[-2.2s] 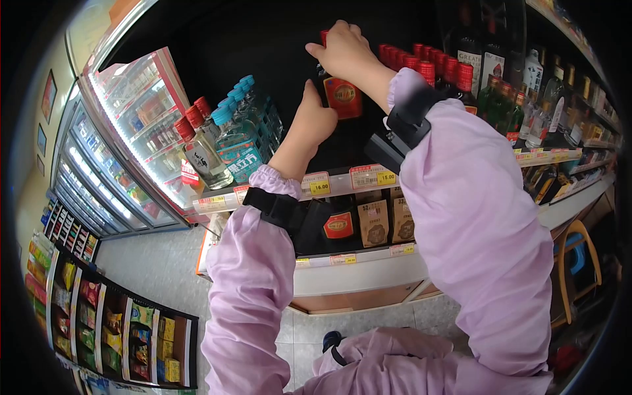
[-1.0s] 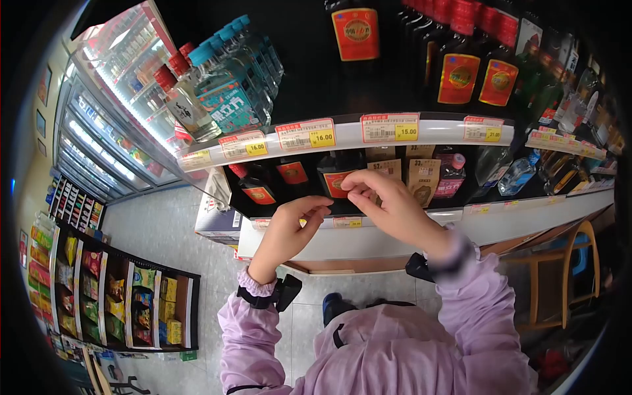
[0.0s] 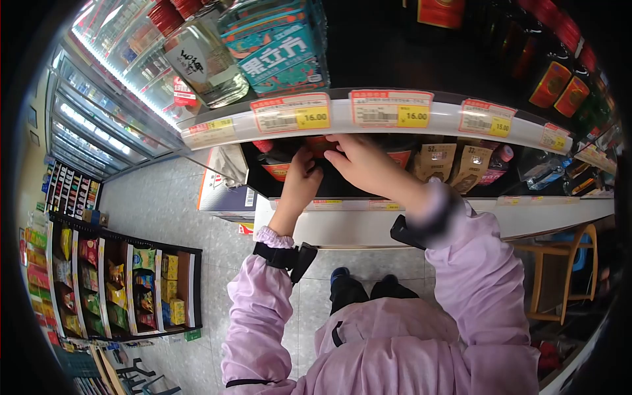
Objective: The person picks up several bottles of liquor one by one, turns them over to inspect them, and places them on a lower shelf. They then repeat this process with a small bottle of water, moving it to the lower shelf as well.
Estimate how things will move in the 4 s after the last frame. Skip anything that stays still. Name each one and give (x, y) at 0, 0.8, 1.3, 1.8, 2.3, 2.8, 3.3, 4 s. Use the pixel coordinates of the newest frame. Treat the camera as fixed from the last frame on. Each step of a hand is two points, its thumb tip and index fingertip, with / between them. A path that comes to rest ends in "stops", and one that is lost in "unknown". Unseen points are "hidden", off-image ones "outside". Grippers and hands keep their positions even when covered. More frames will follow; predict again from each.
dark liquor bottle with red cap and orange label: (316, 146) hidden hidden hidden (320, 170) (318, 185) (340, 215) outside
left hand: (318, 169)/(305, 145) (320, 172)/(325, 147) (319, 178)/(327, 153) (312, 183)/(319, 168) (306, 190)/(312, 175) (315, 207)/(307, 175) (325, 251)/(328, 215) (481, 26)/(448, 3)
right hand: (329, 155)/(326, 134) (311, 125)/(313, 126) (310, 131)/(310, 135) (320, 137)/(320, 133) (316, 157)/(330, 140) (308, 185)/(324, 160) (311, 253)/(359, 165) unknown

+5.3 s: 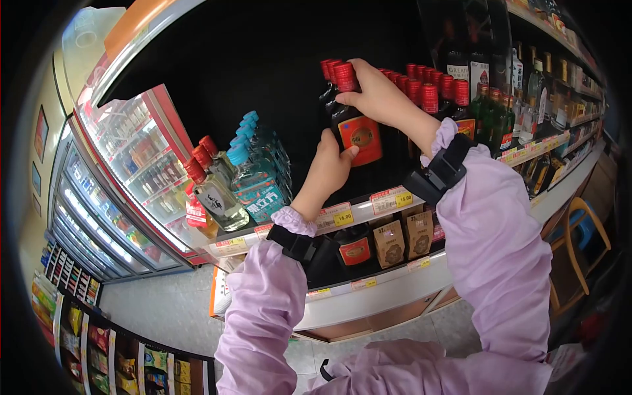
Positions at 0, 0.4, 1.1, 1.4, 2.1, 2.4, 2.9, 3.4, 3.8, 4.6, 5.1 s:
dark liquor bottle with red cap and orange label: (268, 267) (268, 267) (268, 267) (268, 267) (268, 267) (268, 267) (268, 267) (268, 267) (268, 271) (276, 274) (294, 276)
left hand: (355, 149)/(336, 141) (355, 147)/(337, 142) (355, 145)/(338, 139) (355, 145)/(338, 138) (351, 144)/(323, 126) (328, 183)/(321, 166) (302, 286)/(304, 280) (273, 282)/(270, 273) (277, 285)/(273, 272) (278, 285)/(264, 270) (303, 283)/(297, 266)
right hand: (336, 98)/(347, 65) (334, 98)/(346, 68) (338, 95)/(344, 68) (337, 96)/(346, 70) (338, 92)/(359, 55) (344, 131)/(341, 86) (316, 275)/(310, 267) (271, 265)/(273, 244) (262, 264)/(270, 246) (275, 271)/(276, 249) (290, 270)/(294, 253)

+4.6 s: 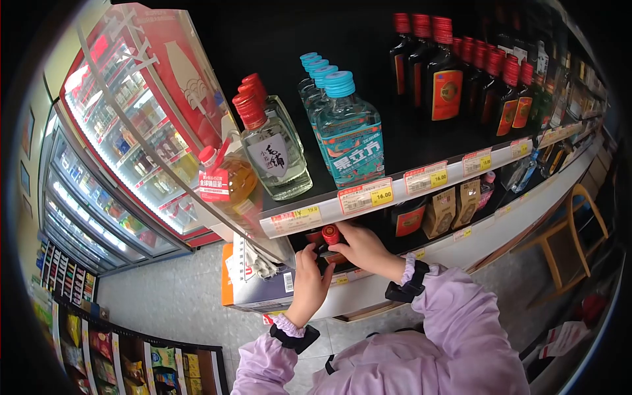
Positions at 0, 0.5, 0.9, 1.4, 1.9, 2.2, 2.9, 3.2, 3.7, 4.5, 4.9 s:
dark liquor bottle with red cap and orange label: (334, 252) (353, 252) (359, 254) (418, 258) (523, 157) (501, 110) (489, 105) (480, 102) (469, 102) (471, 97) (460, 96)
left hand: (332, 265)/(316, 248) (357, 260)/(346, 241) (364, 261)/(350, 245) (412, 274)/(396, 240) (478, 187)/(457, 133) (472, 130)/(445, 90) (475, 111)/(450, 87) (472, 110)/(443, 90) (470, 114)/(422, 68) (466, 109)/(416, 68) (463, 120)/(417, 74)
right hand: (332, 249)/(332, 221) (352, 246)/(357, 224) (360, 252)/(358, 225) (437, 265)/(433, 214) (534, 159)/(549, 84) (499, 84)/(494, 30) (479, 63)/(468, 35) (469, 57)/(461, 22) (454, 55)/(448, 26) (469, 50)/(463, 28) (449, 51)/(443, 19)

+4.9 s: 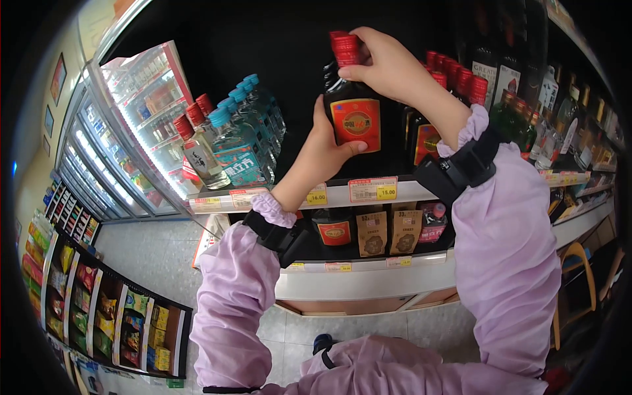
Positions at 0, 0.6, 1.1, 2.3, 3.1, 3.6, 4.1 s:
left hand: (365, 144)/(323, 95) (360, 138)/(320, 91) (362, 136)/(320, 90) (271, 219)/(280, 204) (272, 243)/(277, 228) (267, 248)/(274, 235) (265, 252)/(273, 239)
right hand: (341, 71)/(350, 35) (340, 68)/(349, 38) (339, 67)/(349, 38) (319, 101)/(341, 52) (275, 209)/(277, 199) unknown

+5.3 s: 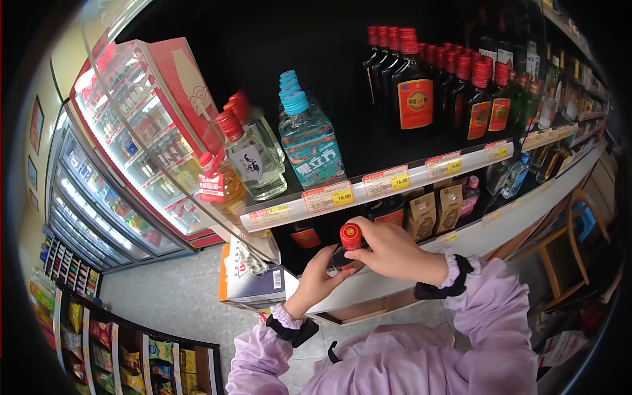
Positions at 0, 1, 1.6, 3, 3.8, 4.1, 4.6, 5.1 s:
dark liquor bottle with red cap and orange label: (346, 257) (430, 110) (428, 114) (426, 117) (425, 111) (436, 123) stops
left hand: (352, 273)/(342, 246) (442, 122)/(415, 81) (433, 120)/(405, 82) (430, 124)/(400, 89) (430, 130)/(394, 90) (420, 173)/(414, 143) (353, 253)/(354, 247) (314, 262)/(306, 244)
right hand: (349, 255)/(351, 227) (444, 61)/(436, 26) (430, 64)/(428, 46) (425, 70)/(428, 40) (437, 72)/(446, 42) (471, 110)/(480, 70) (376, 252)/(370, 243) (294, 229)/(299, 213)

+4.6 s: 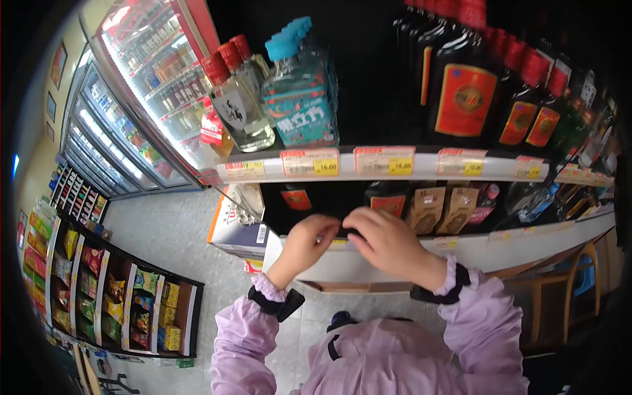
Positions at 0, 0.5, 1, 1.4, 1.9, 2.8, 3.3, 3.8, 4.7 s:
dark liquor bottle with red cap and orange label: (295, 197) (285, 195) (284, 197) (288, 210) (293, 216) (313, 249) (397, 50) (398, 40) (355, 46)
left hand: (334, 232)/(337, 225) (298, 227)/(294, 206) (292, 230)/(289, 208) (289, 230)/(275, 202) (305, 223)/(303, 206) (335, 265)/(330, 212) (397, 94)/(376, 55) (362, 117)/(324, 35) (373, 112)/(357, 63)
right hand: (354, 240)/(350, 228) (282, 189)/(291, 172) (282, 183)/(292, 168) (289, 206)/(296, 189) (297, 220)/(303, 202) (336, 257)/(340, 165) unknown

